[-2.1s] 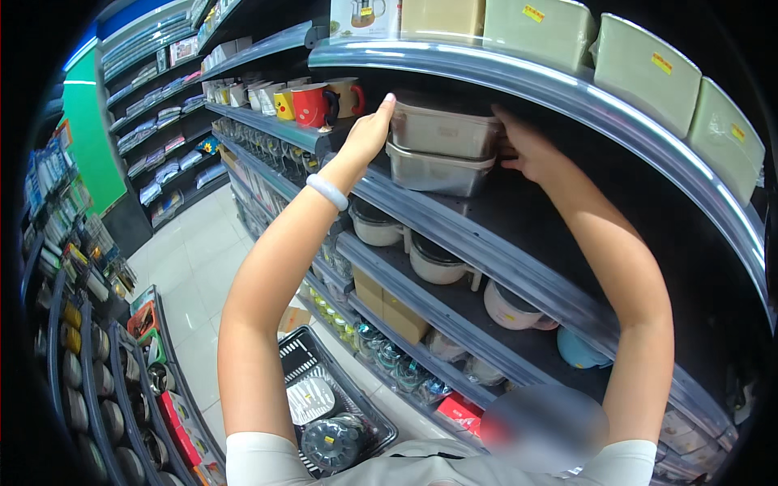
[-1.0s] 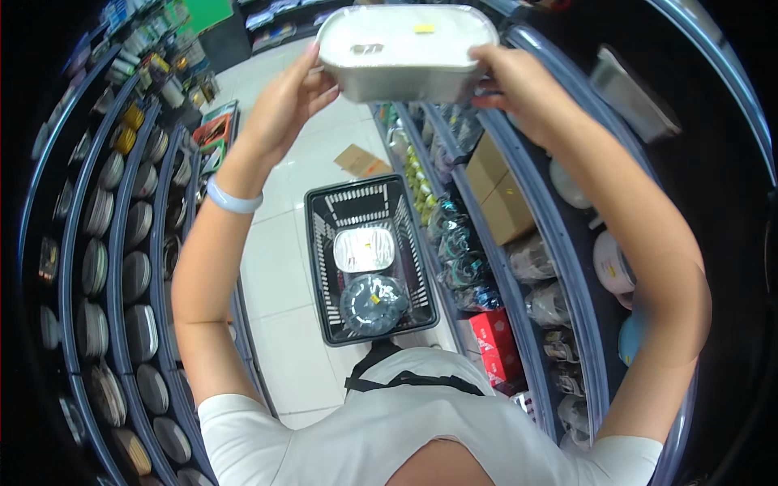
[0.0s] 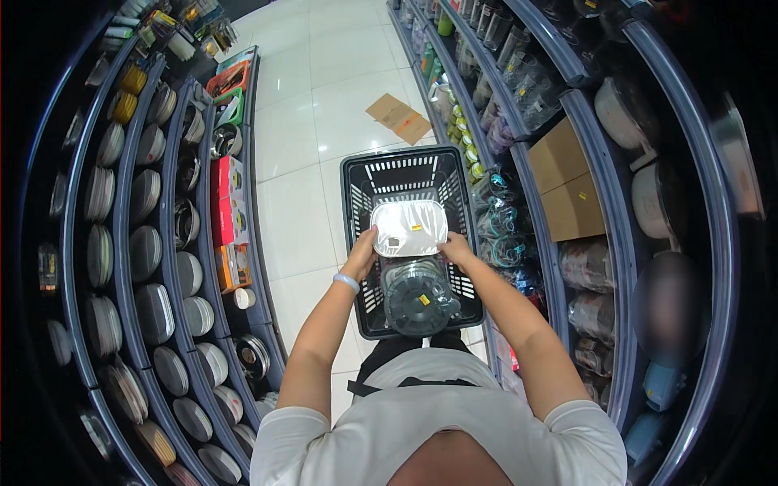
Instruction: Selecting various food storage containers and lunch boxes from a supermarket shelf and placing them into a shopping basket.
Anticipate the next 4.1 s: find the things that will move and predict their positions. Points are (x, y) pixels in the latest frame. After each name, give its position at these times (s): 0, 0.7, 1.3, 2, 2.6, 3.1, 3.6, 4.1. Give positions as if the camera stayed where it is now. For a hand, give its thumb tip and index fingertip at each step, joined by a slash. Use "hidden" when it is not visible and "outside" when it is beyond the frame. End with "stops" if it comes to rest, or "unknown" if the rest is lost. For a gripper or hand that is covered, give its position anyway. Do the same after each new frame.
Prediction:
steel food container with white lid: (742, 158) (742, 158) (743, 160) hidden (413, 194) (411, 220) stops
left hand: (376, 226)/(384, 226) (380, 157)/(378, 154) (730, 92)/(701, 65) unknown
right hand: (437, 246)/(438, 240) (493, 225)/(507, 200) unknown

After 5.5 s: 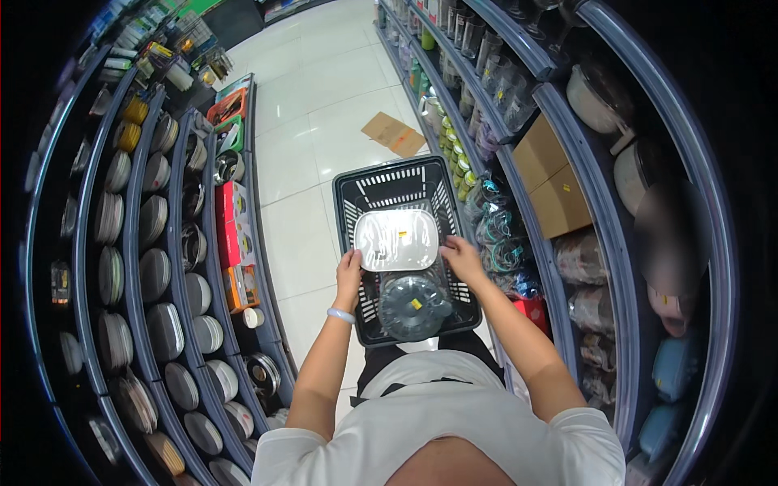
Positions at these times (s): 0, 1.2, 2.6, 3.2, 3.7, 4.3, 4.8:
steel food container with white lid: (403, 240) (403, 240) (403, 240) (403, 240) (403, 240) (404, 241) (407, 214)
steel food container with white lid: (396, 239) outside (642, 34) (644, 33) (660, 39) stops
left hand: (358, 253)/(359, 250) (417, 4)/outside outside outside (335, 137)/(335, 138) (371, 257)/(367, 253) (370, 230)/(372, 227)
right hand: (440, 251)/(447, 240) (619, 58)/(622, 61) (685, 55)/(677, 57) (691, 58)/(682, 59) unknown

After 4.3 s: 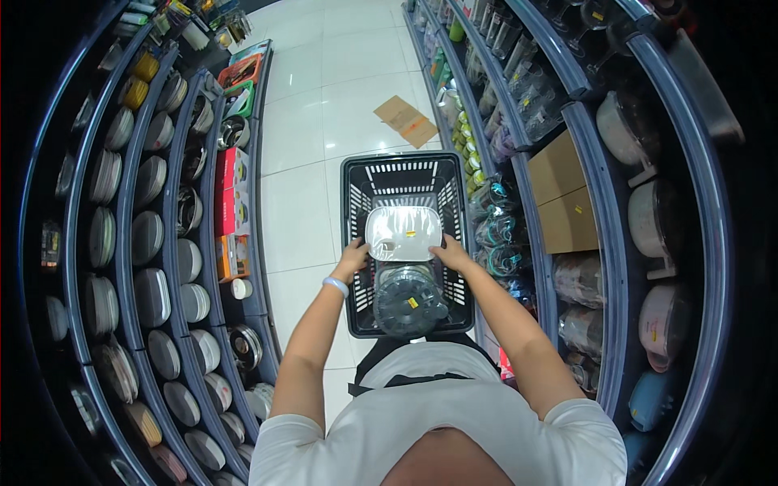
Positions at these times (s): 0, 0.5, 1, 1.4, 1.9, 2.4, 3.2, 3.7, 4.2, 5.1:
steel food container with white lid: (404, 233) (413, 208) (610, 44) hidden (711, 61) (723, 75) stops
steel food container with white lid: hidden (414, 243) (414, 243) (414, 243) (414, 243) (414, 243) (402, 233) (399, 236) (416, 175) (763, 229)
left hand: (368, 245)/(364, 241) (373, 221)/(375, 217) (513, 24)/(514, 11) unknown
right hand: (428, 249)/(438, 237) (438, 234)/(443, 220) (642, 127)/(672, 105) unknown

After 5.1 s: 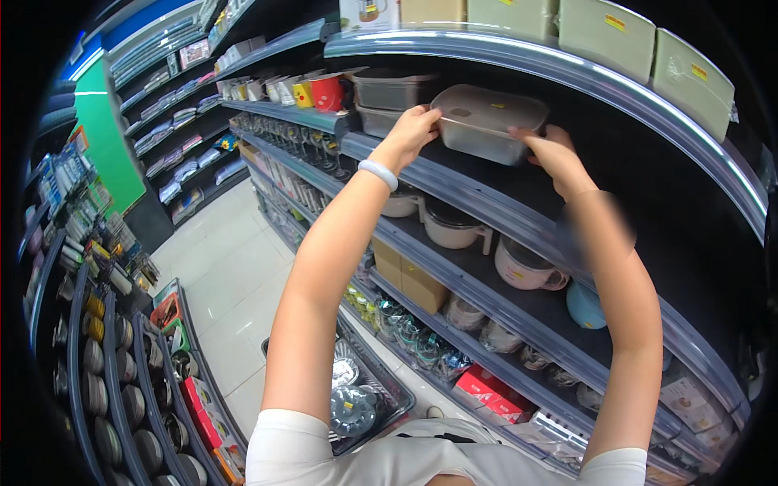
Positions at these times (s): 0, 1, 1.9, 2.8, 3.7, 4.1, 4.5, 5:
steel food container with white lid: (487, 123) (479, 137) (470, 134) stops
plastic-wrapped steel lunch box with clear lid: (342, 371) (342, 371) (342, 371) (341, 383) (308, 350) (312, 314) (449, 205) (574, 174)
left hand: (441, 109)/(446, 110) (405, 128)/(404, 134) (324, 428)/(329, 427) (325, 394)/(322, 400) (286, 367)/(281, 363) (275, 334)/(279, 327) (374, 213)/(389, 207) (534, 146)/(530, 152)
right hand: (511, 130)/(521, 135) (497, 138)/(522, 146) (387, 392)/(392, 376) (350, 379)/(363, 369) (324, 345)/(337, 335) (340, 329)/(359, 295) (505, 245)/(532, 212) (618, 189)/(619, 185)

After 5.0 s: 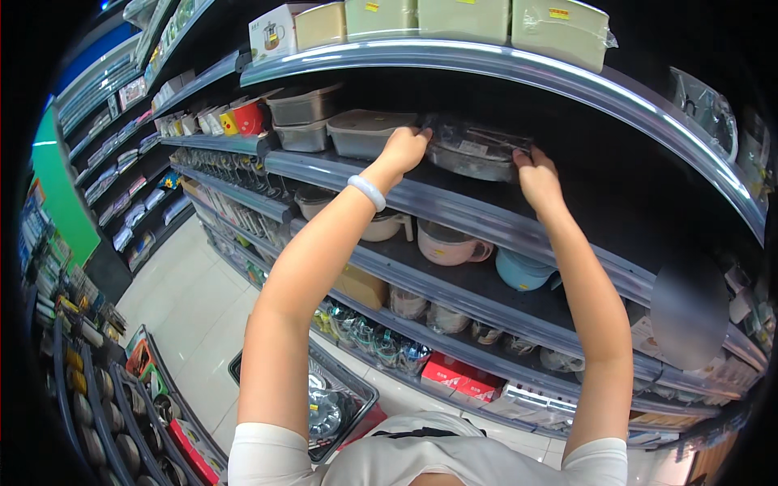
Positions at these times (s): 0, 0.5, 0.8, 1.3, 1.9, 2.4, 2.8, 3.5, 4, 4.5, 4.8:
plastic-wrapped steel lunch box with clear lid: (477, 148) (467, 160) (469, 163) (476, 162) (468, 171) stops
plastic-wrapped steel lunch box with clear lid: (315, 383) (315, 383) (315, 383) (315, 383) (315, 383) (315, 383) (322, 399) (284, 378) (263, 333) (405, 175) (465, 132)
left hand: (433, 130)/(433, 137) (426, 145)/(421, 153) (428, 143)/(422, 153) (407, 160)/(404, 158) (267, 388)/(273, 388) (294, 405)/(297, 408) (311, 406)/(309, 416) (277, 392)/(270, 395) (247, 359)/(236, 347) (348, 194)/(343, 170) (430, 118)/(429, 112)
right hand: (521, 151)/(526, 148) (503, 160)/(512, 157) (504, 163)/(515, 163) (523, 154)/(541, 147) (376, 353)/(375, 345) (320, 369)/(321, 363) (329, 394)/(341, 382) (293, 373)/(304, 356) (292, 328)/(301, 308) (457, 187)/(465, 171) (515, 125)/(527, 141)

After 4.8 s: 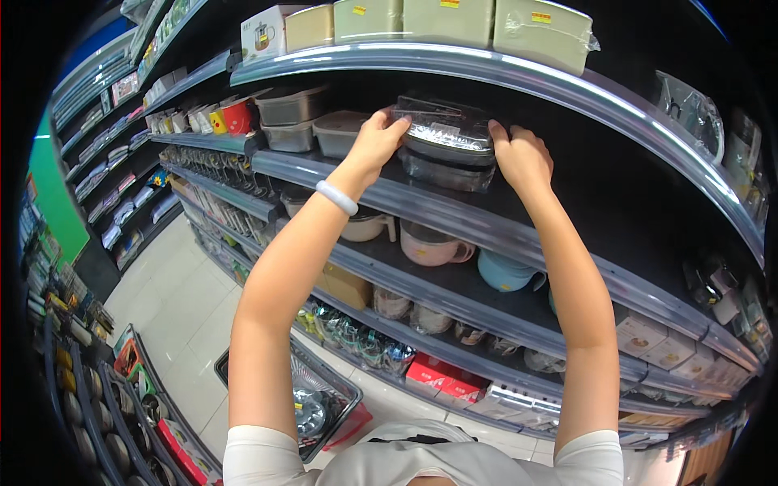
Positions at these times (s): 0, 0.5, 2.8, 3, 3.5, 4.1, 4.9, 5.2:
round grey-green lidded bowl in plastic wrap: (308, 413) (308, 413) (314, 408) (314, 406) (292, 393) (345, 314) (550, 180) (544, 185)
left hand: (410, 119)/(410, 114) (416, 125)/(408, 127) (294, 420)/(300, 418) (294, 419)/(300, 416) (272, 409)/(277, 402) (313, 358)/(301, 311) (514, 155)/(514, 170) (510, 162)/(501, 177)
right hand: (494, 126)/(507, 142) (485, 129)/(498, 146) (331, 398)/(336, 381) (329, 397)/(333, 383) (310, 381)/(317, 371) (400, 314)/(409, 283) (586, 159)/(582, 177) (577, 166)/(573, 184)

